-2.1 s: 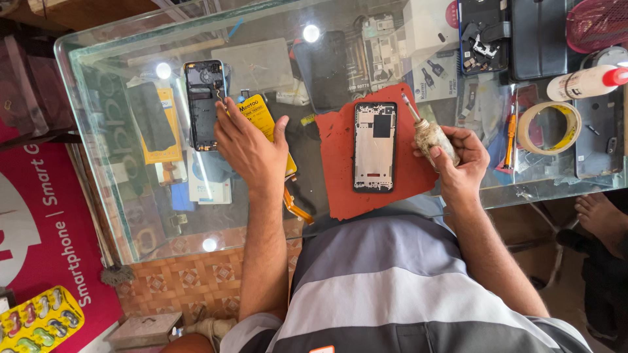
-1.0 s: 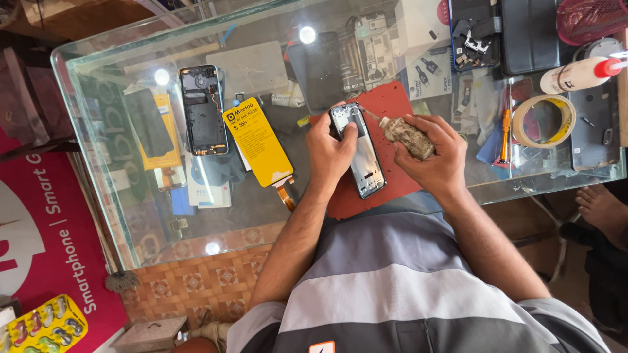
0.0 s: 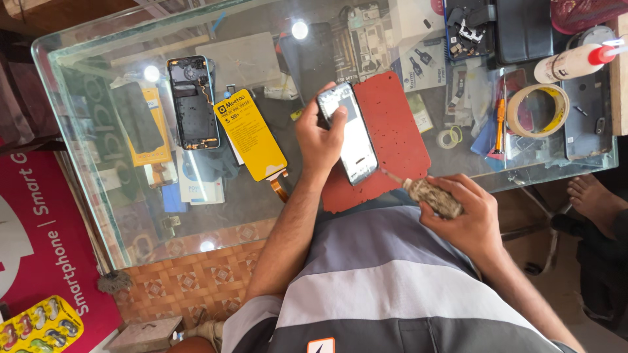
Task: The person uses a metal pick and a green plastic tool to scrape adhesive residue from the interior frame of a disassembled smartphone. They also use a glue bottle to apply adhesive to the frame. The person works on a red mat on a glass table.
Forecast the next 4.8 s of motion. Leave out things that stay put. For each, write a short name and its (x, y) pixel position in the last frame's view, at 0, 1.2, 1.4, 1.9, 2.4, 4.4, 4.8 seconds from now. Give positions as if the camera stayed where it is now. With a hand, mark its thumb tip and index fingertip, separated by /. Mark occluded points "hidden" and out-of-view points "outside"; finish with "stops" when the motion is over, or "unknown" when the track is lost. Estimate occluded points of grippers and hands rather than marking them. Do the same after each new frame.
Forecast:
black and silver phone frame: (348, 133) (348, 129) (349, 130) (358, 143) (356, 137) (351, 152) (347, 149)
grimy glue bottle with nozzle: (433, 197) (436, 195) (435, 193) (507, 134) (482, 98) stops
left hand: (341, 108)/(332, 86) (339, 108)/(327, 85) (340, 108)/(328, 85) (357, 116)/(348, 93) (346, 115)/(335, 92) (345, 123)/(339, 104) (339, 121)/(330, 100)
right hand: (423, 204)/(430, 177) (425, 199)/(437, 175) (425, 196)/(437, 172) (495, 145)/(545, 120) (466, 131)/(489, 127) unknown

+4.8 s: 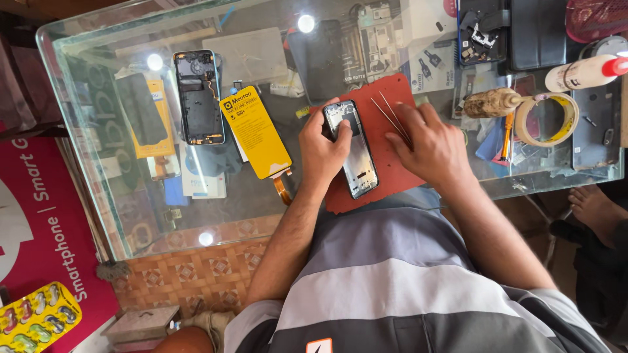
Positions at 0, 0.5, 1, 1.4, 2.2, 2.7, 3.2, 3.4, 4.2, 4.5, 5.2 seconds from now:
metal tweezers: (392, 119) (387, 117) (386, 111) (386, 108) (381, 114) (387, 143) (402, 147) (408, 148) (418, 193) (413, 197) (405, 193)
right hand: (394, 135)/(402, 111) (386, 124)/(392, 112) (387, 120)/(388, 108) (388, 116)/(367, 94) (385, 126)/(372, 106) (393, 155)/(378, 143) (415, 168)/(399, 138) (419, 155)/(398, 133) (402, 176)/(406, 173) (395, 186)/(399, 180) (389, 181)/(393, 178)

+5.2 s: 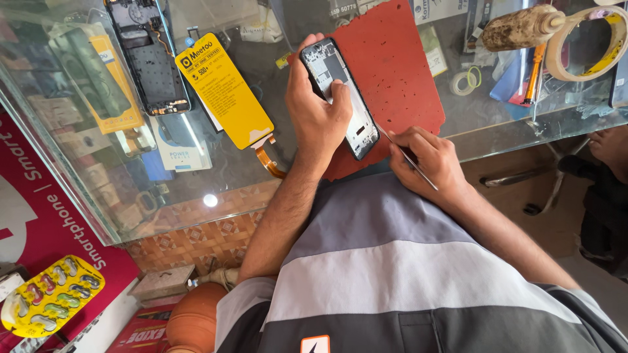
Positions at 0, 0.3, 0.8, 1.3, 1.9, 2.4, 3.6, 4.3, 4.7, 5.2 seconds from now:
metal tweezers: (407, 157) (404, 160) (398, 154) (395, 140) (385, 129) (371, 100) (366, 76) (368, 71) (368, 74) (367, 77)
right hand: (387, 144)/(393, 140) (385, 141)/(391, 138) (381, 135)/(386, 132) (373, 124)/(380, 122) (363, 106)/(367, 100) (354, 86)/(357, 80) (340, 59)/(343, 52) (336, 45)/(336, 39) (336, 49)/(337, 41) (340, 54)/(347, 49)

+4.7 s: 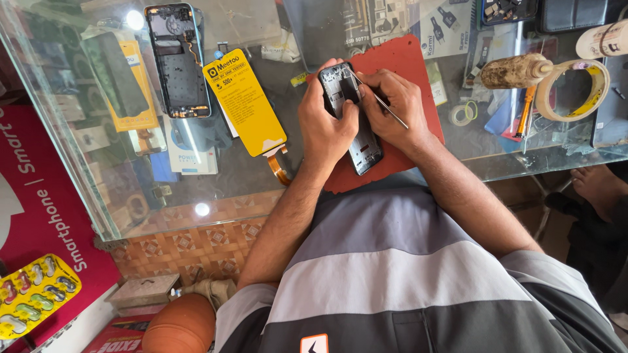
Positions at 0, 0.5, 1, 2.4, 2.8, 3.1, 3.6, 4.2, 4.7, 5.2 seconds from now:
metal tweezers: (382, 102) (380, 105) (380, 112) (389, 116) (402, 161) (406, 175) (409, 178) (391, 161) (392, 150) (411, 152)
right hand: (356, 79)/(358, 72) (358, 83)/(364, 79) (353, 86)/(362, 82) (360, 89)/(372, 90) (383, 143)/(389, 144) (388, 157)/(397, 159) (392, 166)/(397, 163) (382, 154)/(384, 143) (374, 138)/(376, 135) (389, 140)/(394, 119)

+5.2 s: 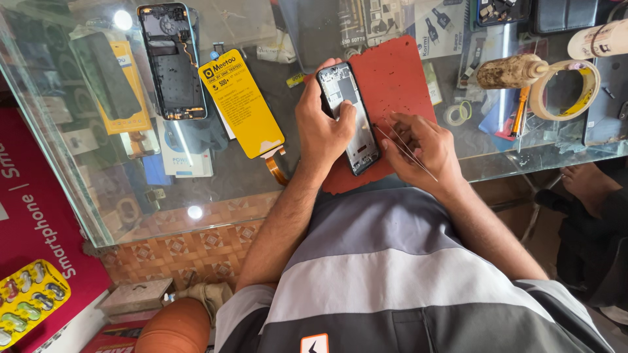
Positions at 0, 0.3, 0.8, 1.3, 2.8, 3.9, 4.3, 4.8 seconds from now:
black and silver phone frame: (348, 118) (349, 117) (351, 118) (350, 118) (351, 117) (332, 117) (330, 115) (340, 118)
metal tweezers: (408, 153) (409, 151) (379, 101) (380, 98) (388, 99) (379, 99) (377, 97) (425, 104)
left hand: (345, 100)/(332, 61) (345, 100)/(332, 61) (346, 100)/(334, 60) (345, 100)/(334, 60) (347, 99)/(336, 58) (333, 58)/(326, 61) (326, 58)/(324, 60) (338, 75)/(340, 66)
right hand: (387, 141)/(392, 120) (387, 134)/(392, 130) (353, 77)/(360, 72) (351, 71)/(359, 71) (355, 66)/(359, 70) (352, 70)/(361, 71) (352, 71)/(361, 71) (401, 64)/(395, 51)

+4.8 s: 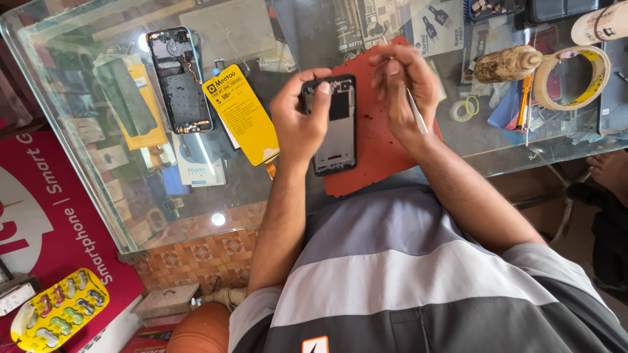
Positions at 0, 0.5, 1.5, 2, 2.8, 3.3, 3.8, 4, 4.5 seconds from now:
black and silver phone frame: (332, 126) (349, 129) (338, 134) (339, 133) (339, 134) (338, 132) (339, 131) (340, 132) (340, 126)
metal tweezers: (413, 106) (401, 113) (373, 105) (370, 105) (371, 110) (401, 173) (395, 176) (408, 164) (420, 125)
left hand: (325, 84)/(327, 75) (344, 110)/(343, 96) (318, 83)/(314, 79) (318, 82)/(315, 79) (321, 83)/(319, 80) (319, 82)/(317, 79) (319, 82)/(318, 80) (320, 82)/(317, 78) (325, 78)/(319, 82)
right hand: (385, 68)/(378, 57) (348, 97)/(358, 79) (350, 96)/(348, 82) (339, 91)/(336, 79) (346, 99)/(343, 88) (375, 158)/(371, 149) (373, 159)/(370, 149) (386, 146)/(387, 137) (490, 97)/(543, 88)

